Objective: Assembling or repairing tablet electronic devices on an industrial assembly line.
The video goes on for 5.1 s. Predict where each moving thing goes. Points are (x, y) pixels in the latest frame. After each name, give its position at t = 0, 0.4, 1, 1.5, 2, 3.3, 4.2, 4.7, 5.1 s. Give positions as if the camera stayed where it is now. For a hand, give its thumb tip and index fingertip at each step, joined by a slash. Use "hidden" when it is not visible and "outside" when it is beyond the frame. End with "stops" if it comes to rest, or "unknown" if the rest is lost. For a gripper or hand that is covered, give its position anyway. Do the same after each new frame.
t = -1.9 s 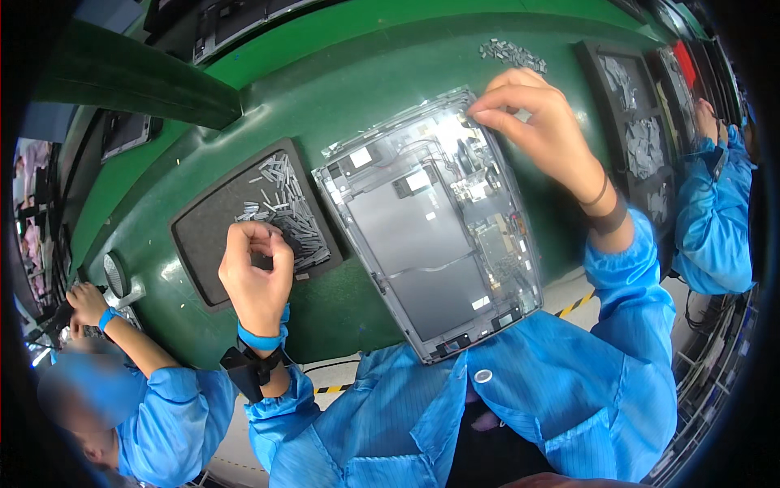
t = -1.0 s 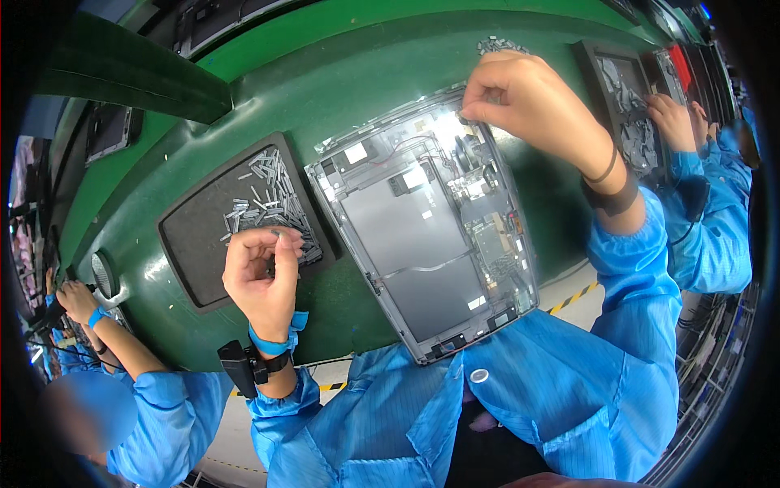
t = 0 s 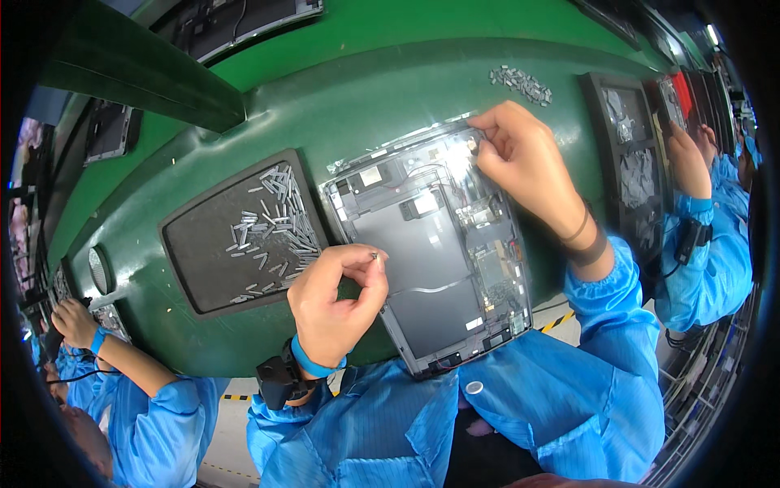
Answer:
flat gray cover plate: hidden hidden hidden hidden hidden hidden hidden (491, 204) (480, 160)
small thin metal strip: (375, 255) (374, 254) (381, 245) (385, 244) (447, 250) (453, 130) hidden hidden hidden
left hand: (376, 262)/(369, 257) (375, 262)/(370, 255) (377, 254)/(373, 250) (378, 252)/(374, 248) (440, 265)/(439, 253) (440, 142)/(440, 133) (439, 158)/(447, 145) (471, 198)/(471, 186) (444, 133)/(442, 114)
right hand: (484, 148)/(480, 130) (484, 145)/(478, 128) (485, 141)/(474, 123) (484, 138)/(473, 118) (482, 242)/(468, 223) (471, 136)/(482, 135) (502, 168)/(511, 156) (515, 216)/(523, 193) (509, 197)/(501, 176)

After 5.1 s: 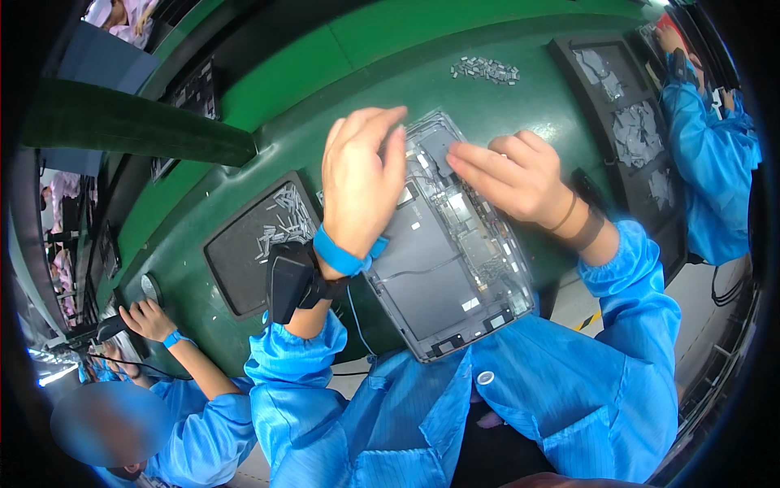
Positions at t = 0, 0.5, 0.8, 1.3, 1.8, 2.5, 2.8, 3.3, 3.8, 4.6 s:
open tablet chassis: (431, 238) (431, 238) (431, 238) (431, 238) (425, 244) (315, 69) (290, 33) (238, 58) stops
open tablet chassis: hidden hidden hidden hidden outside outside outside outside (422, 246) (423, 234)
left hand: (404, 134)/(403, 119) (408, 143)/(416, 126) (408, 144)/(421, 125) (373, 182)/(367, 145) (387, 295)/(373, 258) (286, 116)/(293, 113) (299, 53)/(299, 57) (415, 38)/(419, 51) (393, 268)/(385, 228) (346, 247)/(343, 239)
right hand: (477, 176)/(459, 158) (465, 174)/(448, 161) (468, 168)/(452, 156) (477, 180)/(448, 154) (484, 253)/(491, 184) outside outside (554, 26)/(548, 19) (568, 173)/(570, 174) (494, 252)/(481, 223)

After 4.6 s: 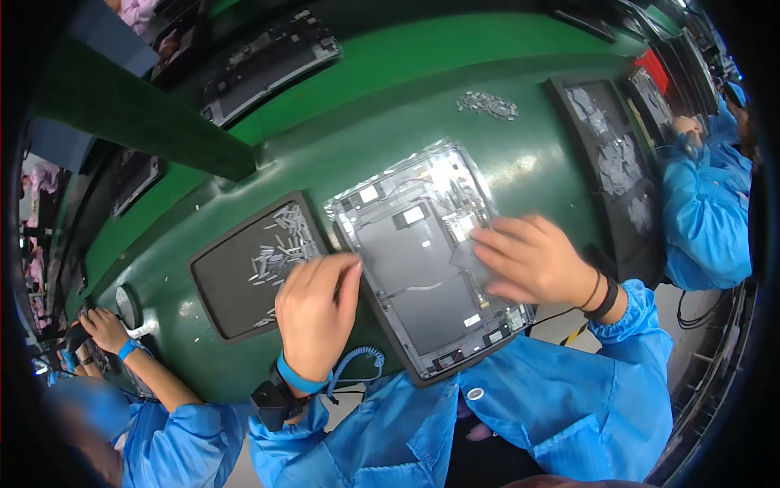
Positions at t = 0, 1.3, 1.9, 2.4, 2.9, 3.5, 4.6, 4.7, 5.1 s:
flat gray cover plate: (473, 259) (460, 241) stops
small thin metal strip: hidden hidden (262, 280) (297, 254) (389, 262) (395, 261) (390, 251) (401, 244) (433, 236)
tiny metal clip: hidden hidden (468, 166) (464, 151) (456, 148) (458, 144) hidden hidden hidden
left hand: (354, 270)/(351, 262) (263, 282)/(261, 276) (260, 280)/(257, 278) (289, 267)/(282, 251) (379, 268)/(380, 255) (386, 269)/(385, 257) (384, 264)/(386, 247) (393, 259)/(391, 237) (432, 247)/(413, 215)
right hand: (493, 276)/(484, 249) (492, 131)/(488, 121) (479, 170)/(479, 162) (469, 158)/(475, 153) (464, 157)/(468, 151) (468, 153)/(462, 149) (468, 150)/(466, 140) (474, 143)/(473, 130) (439, 241)/(430, 230)

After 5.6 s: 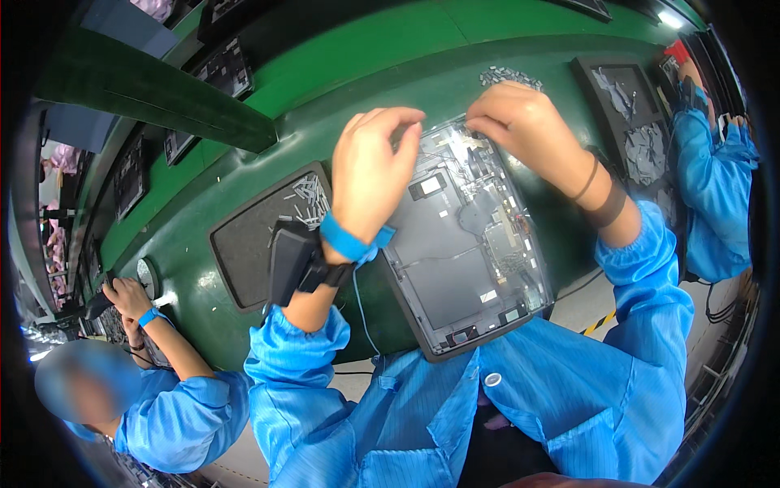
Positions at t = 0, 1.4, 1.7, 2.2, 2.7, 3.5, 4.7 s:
flat gray cover plate: (478, 216) (478, 216) (478, 216) (482, 203) (488, 198) (486, 195) (467, 142)
left hand: (413, 126)/(412, 115) (446, 154)/(440, 150) (467, 233)/(451, 214) (475, 190)/(472, 183) (478, 196)/(474, 178) (473, 177)/(460, 158) (445, 131)/(446, 119)
right hand: (475, 123)/(475, 115) (484, 127)/(484, 119) (505, 190)/(500, 176) (521, 219)/(504, 203) (509, 207)/(497, 174) (523, 230)/(513, 206) (499, 166)/(491, 155)

